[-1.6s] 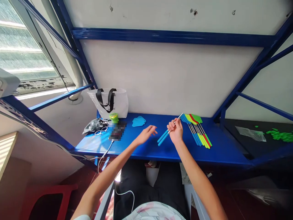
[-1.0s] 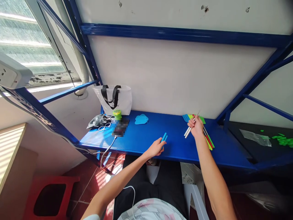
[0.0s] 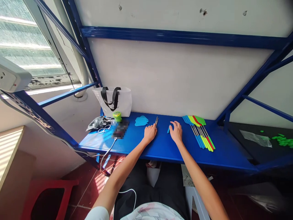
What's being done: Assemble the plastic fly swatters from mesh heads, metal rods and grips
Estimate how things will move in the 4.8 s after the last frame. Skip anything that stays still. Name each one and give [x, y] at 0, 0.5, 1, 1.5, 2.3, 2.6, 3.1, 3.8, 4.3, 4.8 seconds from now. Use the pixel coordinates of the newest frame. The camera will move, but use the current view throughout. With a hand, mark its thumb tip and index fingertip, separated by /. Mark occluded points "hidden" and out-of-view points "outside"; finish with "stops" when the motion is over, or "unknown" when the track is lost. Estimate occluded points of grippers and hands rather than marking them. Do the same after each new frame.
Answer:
pair of metal rods: [156, 124] [154, 124] [152, 123] [149, 123] stops
pair of blue mesh swatter heads: [186, 119] [186, 119] [186, 119] [184, 121] [156, 136] [153, 139] [112, 130] [141, 120] stops
pair of metal rods: [194, 131] [194, 131] [192, 131] [190, 132] [179, 141] [177, 143] [209, 132] [173, 127] [171, 124] [198, 118]
pair of blue grips: [199, 142] [199, 142] [196, 144] [193, 145] [198, 148] [197, 146] [231, 139] [170, 146] [163, 138] [149, 137]
left hand: [156, 128]/[155, 126] [155, 127]/[155, 125] [155, 126]/[154, 125] [155, 126]/[154, 125] [158, 129]/[156, 129] [156, 137]/[149, 142] [120, 128]/[117, 132] [141, 119]/[137, 116] [167, 140]/[165, 146] [154, 137]/[152, 143]
right hand: [169, 126]/[169, 123] [171, 128]/[168, 124] [192, 130]/[194, 129] [185, 131]/[188, 128] [169, 140]/[169, 139] [167, 142]/[167, 144] [194, 130]/[190, 132] [172, 120]/[171, 124] [172, 115]/[171, 120] [203, 104]/[199, 112]

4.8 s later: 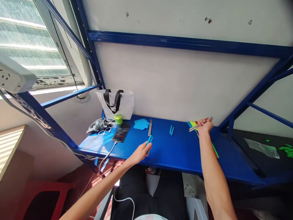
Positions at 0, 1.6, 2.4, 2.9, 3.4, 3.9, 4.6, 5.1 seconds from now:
pair of metal rods: [201, 124] [153, 125] hidden hidden hidden hidden hidden hidden
pair of blue grips: [149, 142] [171, 130] hidden hidden hidden hidden hidden hidden
yellow and blue mesh swatter heads: [191, 125] [191, 126] [157, 139] [150, 157] [106, 144] [124, 131] [139, 120] [139, 120]
pair of metal rods: hidden [196, 138] [181, 144] [177, 148] [223, 140] [175, 133] [188, 121] [154, 129]
yellow and blue grips: hidden [200, 151] [199, 148] [194, 142] [239, 151] [180, 149] [151, 168] [156, 135]
left hand: [154, 141]/[152, 148] [154, 130]/[151, 127] [159, 139]/[160, 142] [153, 157]/[155, 155] [118, 140]/[118, 140] unknown
right hand: [206, 109]/[202, 117] [192, 137]/[195, 135] [172, 143]/[170, 142] [169, 148]/[168, 151] [206, 130]/[202, 131] [173, 128]/[171, 132] [190, 107]/[189, 114] [159, 122]/[160, 122]

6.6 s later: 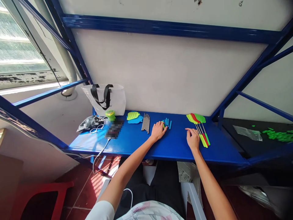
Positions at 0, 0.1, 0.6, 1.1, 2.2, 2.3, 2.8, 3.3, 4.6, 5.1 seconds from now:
pair of yellow mesh swatter heads: [190, 118] [190, 118] [190, 119] [172, 119] [142, 145] [139, 149] [137, 164] [112, 128] [129, 118] [129, 118]
pair of metal rods: [198, 129] [198, 129] [197, 129] [179, 135] [166, 147] [165, 152] [164, 149] [198, 129] [191, 119] [175, 128]
pair of yellow grips: [203, 141] [203, 141] [202, 143] [188, 154] [185, 148] [186, 152] [184, 139] [203, 146] [149, 142] [162, 122]
left hand: [167, 127]/[164, 125] [169, 129]/[165, 124] [167, 128]/[166, 124] [162, 125]/[164, 123] [148, 144]/[150, 141] [146, 147]/[147, 145] [144, 162]/[147, 160] [116, 126]/[116, 125] [153, 140]/[154, 142] [162, 129]/[161, 123]
right hand: [188, 131]/[184, 130] [191, 131]/[187, 129] [195, 130]/[196, 129] [177, 134]/[174, 130] [157, 146]/[160, 147] [155, 151]/[157, 151] [156, 151]/[160, 152] [197, 123]/[196, 129] [199, 104]/[196, 112] [176, 114]/[176, 120]

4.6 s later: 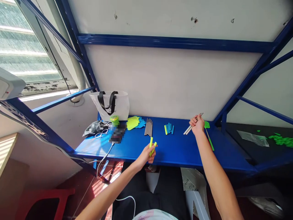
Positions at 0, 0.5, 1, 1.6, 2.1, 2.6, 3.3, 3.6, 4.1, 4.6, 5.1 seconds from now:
pair of metal rods: [193, 124] [178, 132] [176, 132] [152, 128] [152, 128] [151, 129] [151, 129] [151, 129] [151, 129] [151, 129] hidden
pair of yellow grips: [152, 147] [164, 127] stops
green and red mesh swatter heads: [206, 125] [206, 125] [206, 125] [206, 125] [202, 123] [184, 123] [149, 143] [145, 151] [110, 155] [129, 133] [139, 122]
pair of metal rods: [207, 134] [207, 134] [207, 134] [207, 134] [206, 133] [193, 134] [172, 149] [169, 155] [207, 137] [178, 131] [175, 126]
red and green grips: [212, 145] [212, 145] [212, 145] [212, 145] [212, 146] [206, 149] [192, 155] [190, 156] [228, 141] [197, 142] [168, 143]
left hand: [156, 145]/[158, 147] [165, 134]/[164, 128] [165, 132]/[165, 129] [156, 138]/[158, 135] [154, 138]/[156, 136] [157, 138]/[158, 133] [152, 140]/[150, 137] [149, 147]/[151, 150] [117, 150]/[121, 148] unknown
right hand: [200, 109]/[198, 116] [179, 119]/[179, 125] [176, 120]/[176, 125] [154, 121]/[155, 121] [200, 129]/[202, 127] [193, 137]/[194, 136] [171, 148]/[165, 145] [162, 154]/[164, 156] [194, 135]/[192, 138] [178, 129]/[178, 134] [179, 118]/[176, 123]

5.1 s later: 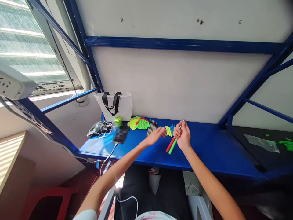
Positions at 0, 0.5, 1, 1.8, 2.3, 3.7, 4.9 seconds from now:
pair of metal rods: [181, 128] [184, 118] [181, 128] [158, 132] [158, 131] [158, 127] hidden
red and green grips: [172, 145] [162, 153] [164, 128] [162, 127] [161, 126] [168, 129] [168, 129]
left hand: [165, 129]/[166, 134] [166, 149]/[162, 154] [167, 130]/[164, 128] [159, 131]/[159, 128] [159, 130]/[160, 128] [163, 131]/[161, 127] [166, 139]/[166, 129]
right hand: [183, 120]/[180, 125] [191, 107]/[188, 113] [182, 114]/[182, 120] [162, 127]/[161, 121] [163, 128]/[161, 129] [177, 127]/[176, 124] [167, 134]/[167, 127]

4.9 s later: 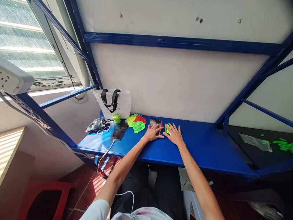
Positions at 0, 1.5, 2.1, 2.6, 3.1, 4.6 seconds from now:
left hand: [164, 137]/[164, 127] [155, 129]/[153, 128] [151, 143]/[154, 139] [149, 144]/[154, 141] [149, 144]/[153, 141] [151, 141]/[156, 136]
right hand: [164, 133]/[165, 126] [171, 129]/[171, 125] [169, 140]/[167, 139] [168, 143]/[166, 138] [167, 139]/[166, 136] [165, 140]/[164, 137]

